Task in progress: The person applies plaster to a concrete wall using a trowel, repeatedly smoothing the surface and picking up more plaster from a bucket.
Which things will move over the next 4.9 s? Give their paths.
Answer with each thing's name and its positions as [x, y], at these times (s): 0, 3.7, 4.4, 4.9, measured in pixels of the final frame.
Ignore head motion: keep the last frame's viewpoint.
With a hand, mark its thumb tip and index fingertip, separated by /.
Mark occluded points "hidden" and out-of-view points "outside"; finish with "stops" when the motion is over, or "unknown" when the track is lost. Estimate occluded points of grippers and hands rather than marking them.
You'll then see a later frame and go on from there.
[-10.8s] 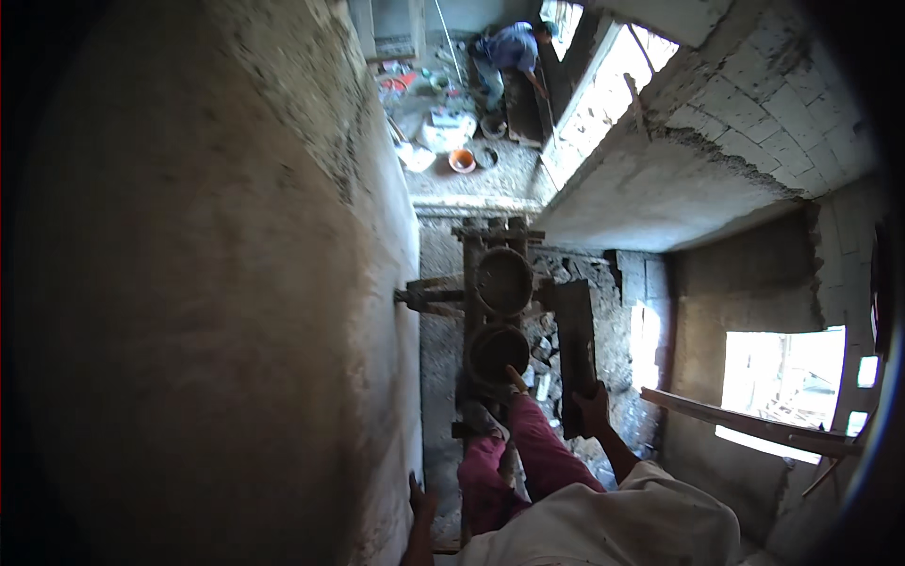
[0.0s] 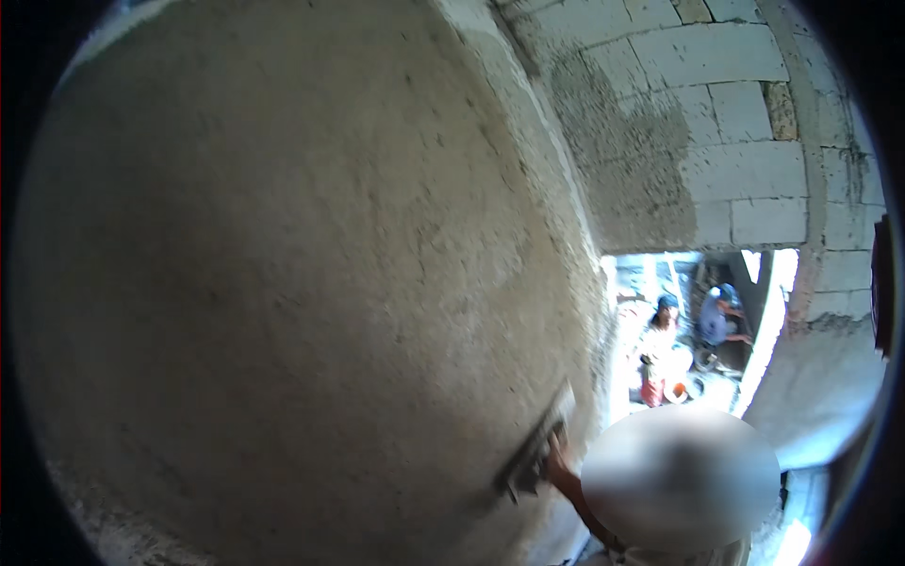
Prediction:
rectangular plastering float: [539, 443] [580, 535] outside hidden
right hand: [551, 435]/[547, 434] [576, 545]/[554, 539] outside outside

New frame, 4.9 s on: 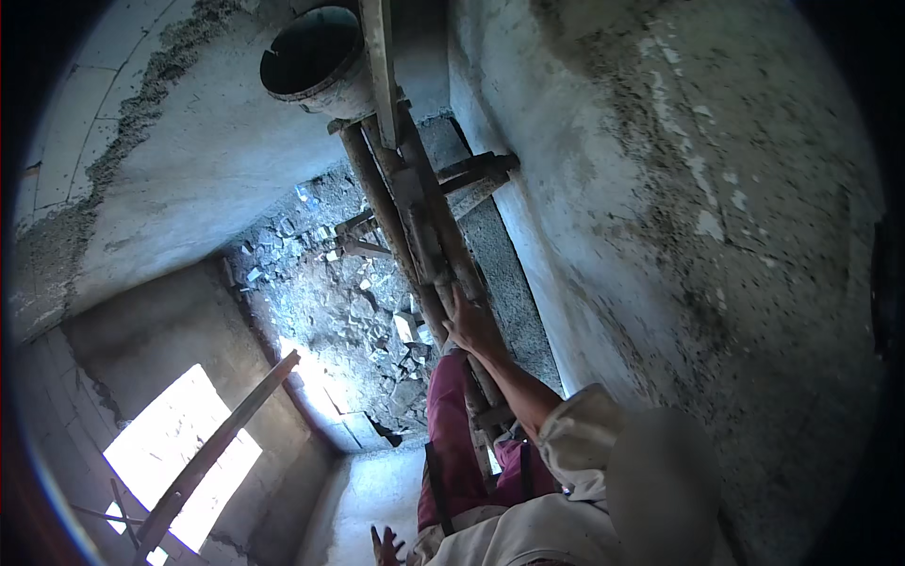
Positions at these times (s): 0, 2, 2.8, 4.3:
wooden-handled mason's trowel: hidden [536, 523] [521, 475] [522, 514]
mortar bucket with wire handle: hidden [549, 522] [549, 497] [543, 494]
left hand: [389, 534]/[381, 529] [654, 484]/[661, 447] [543, 475]/[554, 458] [550, 461]/[543, 450]
right hand: [443, 323]/[459, 283] [503, 539]/[500, 537] [516, 468]/[508, 472] [513, 506]/[516, 511]

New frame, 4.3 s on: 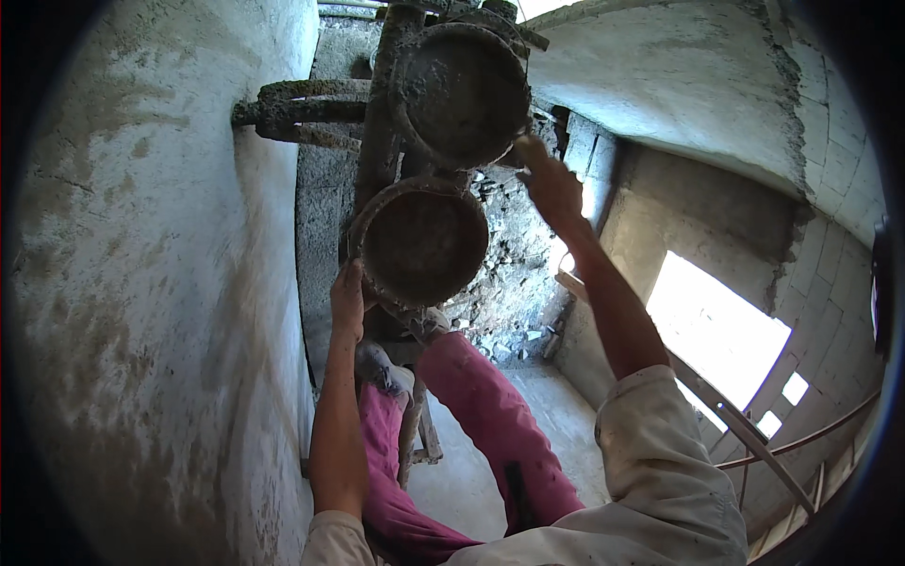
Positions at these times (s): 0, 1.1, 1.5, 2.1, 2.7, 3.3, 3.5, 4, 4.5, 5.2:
wooden-handled mason's trowel: [522, 144] [513, 200] [475, 281] [465, 259] [475, 265] [459, 252] [449, 271] [452, 270] [452, 272] [442, 275]
mortar bucket with wire handle: [420, 243] [421, 244] [421, 253] [429, 259] [421, 266] [418, 262] [427, 264] [426, 260] [425, 263] [419, 267]
left hand: [357, 262]/[361, 258] [359, 260]/[360, 259] [357, 255]/[358, 248] [367, 251]/[368, 238] [362, 256]/[365, 241] [362, 252]/[359, 236] [364, 253]/[362, 236] [366, 252]/[366, 236] stops
right hand: [519, 176]/[528, 146] [513, 258]/[530, 218] [503, 323]/[506, 284] [478, 273]/[478, 257] [487, 285]/[478, 265] [463, 289]/[458, 259] stops

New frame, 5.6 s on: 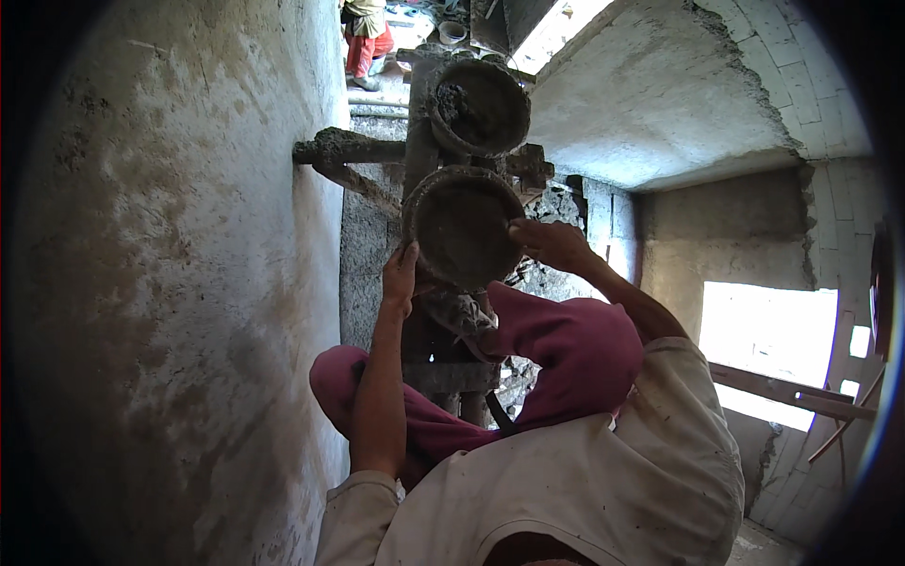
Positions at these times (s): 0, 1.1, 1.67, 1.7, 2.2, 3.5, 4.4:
wooden-handled mason's trowel: [509, 228] [516, 126] [482, 137] [482, 137] [514, 122] [483, 255] [501, 227]
right hand: [520, 260]/[510, 239] [510, 139]/[505, 119] [489, 153]/[492, 144] [489, 153]/[492, 143] [525, 152]/[533, 135] [503, 260]/[504, 248] [514, 251]/[510, 232]

